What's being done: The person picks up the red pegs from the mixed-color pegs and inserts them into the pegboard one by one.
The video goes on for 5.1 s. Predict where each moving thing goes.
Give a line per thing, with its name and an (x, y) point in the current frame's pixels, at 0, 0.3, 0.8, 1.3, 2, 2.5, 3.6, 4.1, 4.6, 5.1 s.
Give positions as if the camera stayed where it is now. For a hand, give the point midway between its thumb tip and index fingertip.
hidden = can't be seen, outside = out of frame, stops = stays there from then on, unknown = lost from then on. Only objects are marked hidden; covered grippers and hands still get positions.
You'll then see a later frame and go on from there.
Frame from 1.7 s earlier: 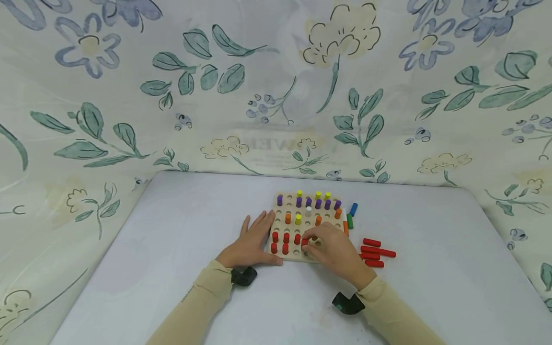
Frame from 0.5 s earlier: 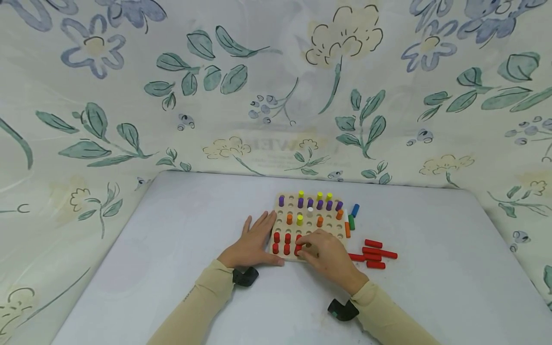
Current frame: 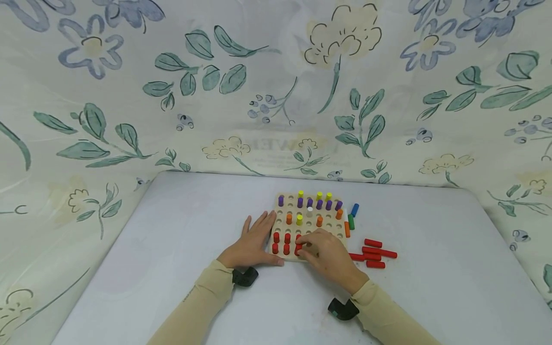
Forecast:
right hand: (283, 247) (282, 249) (282, 248) (287, 244) (304, 234) (319, 227) (342, 229) (348, 236) (352, 238) (353, 239)

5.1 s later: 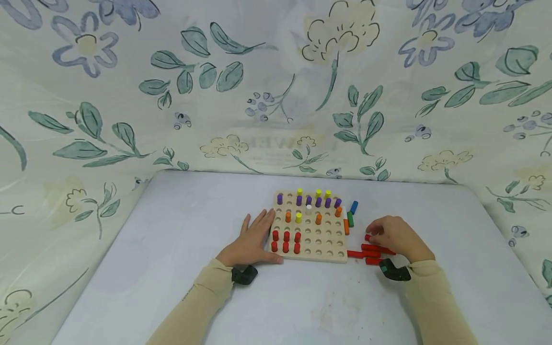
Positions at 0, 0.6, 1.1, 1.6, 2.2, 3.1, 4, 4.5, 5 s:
red wooden peg: (371, 238) (371, 231) (370, 224) (369, 217) (364, 217) (347, 220) (331, 226) (321, 228) (316, 231)
right hand: (352, 237) (352, 234) (350, 227) (348, 219) (343, 220) (329, 222) (313, 229) (305, 229) (300, 232)

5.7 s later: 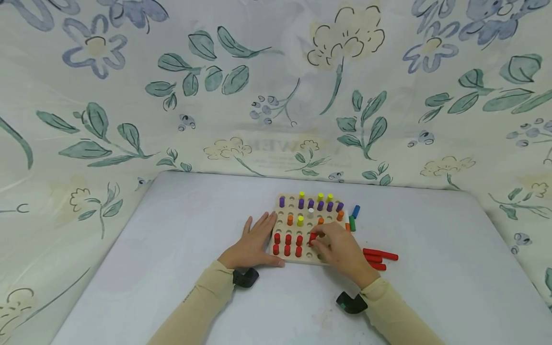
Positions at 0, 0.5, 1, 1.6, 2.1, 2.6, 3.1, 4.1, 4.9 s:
right hand: (297, 238) (295, 240) (294, 241) (294, 241) (296, 241) (300, 237) (308, 233) (329, 229) (341, 232)

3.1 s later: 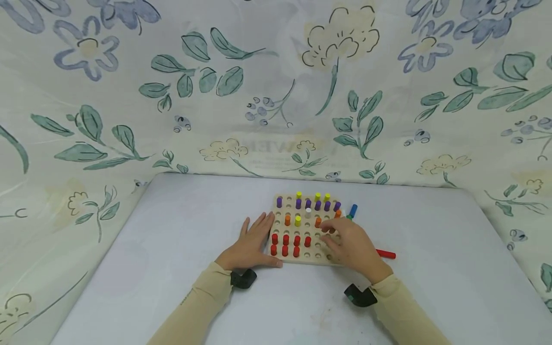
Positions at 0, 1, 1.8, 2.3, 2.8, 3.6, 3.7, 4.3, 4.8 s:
red wooden peg: (370, 252) (370, 252) (370, 252) (370, 252) (370, 250) (370, 244) (370, 243) (368, 236) (365, 233)
right hand: (306, 234) (327, 229) (339, 232) (341, 240) (345, 246) (350, 245) (350, 245) (347, 238) (344, 235)

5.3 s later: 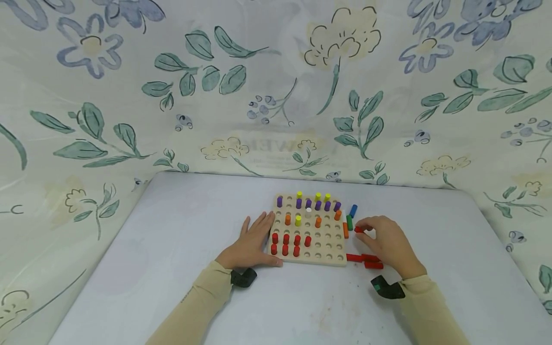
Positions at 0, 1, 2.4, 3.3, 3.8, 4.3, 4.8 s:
red wooden peg: (360, 230) (348, 230) (329, 238) (317, 246) (312, 247) (310, 249) (308, 250)
right hand: (340, 232) (329, 232) (311, 240) (300, 248) (297, 248) (294, 249) (293, 251)

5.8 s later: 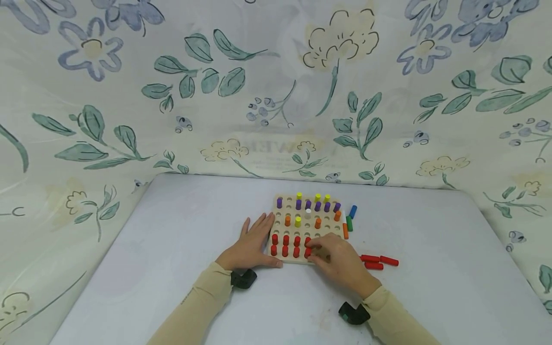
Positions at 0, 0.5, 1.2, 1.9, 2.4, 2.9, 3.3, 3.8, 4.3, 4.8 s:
red wooden peg: hidden hidden hidden (353, 258) (353, 258) (353, 258) (354, 256) (353, 255) (354, 250) (353, 246)
right hand: (293, 252) (300, 248) (313, 242) (333, 244) (332, 252) (333, 255) (333, 256) (332, 256) (334, 250) (333, 247)

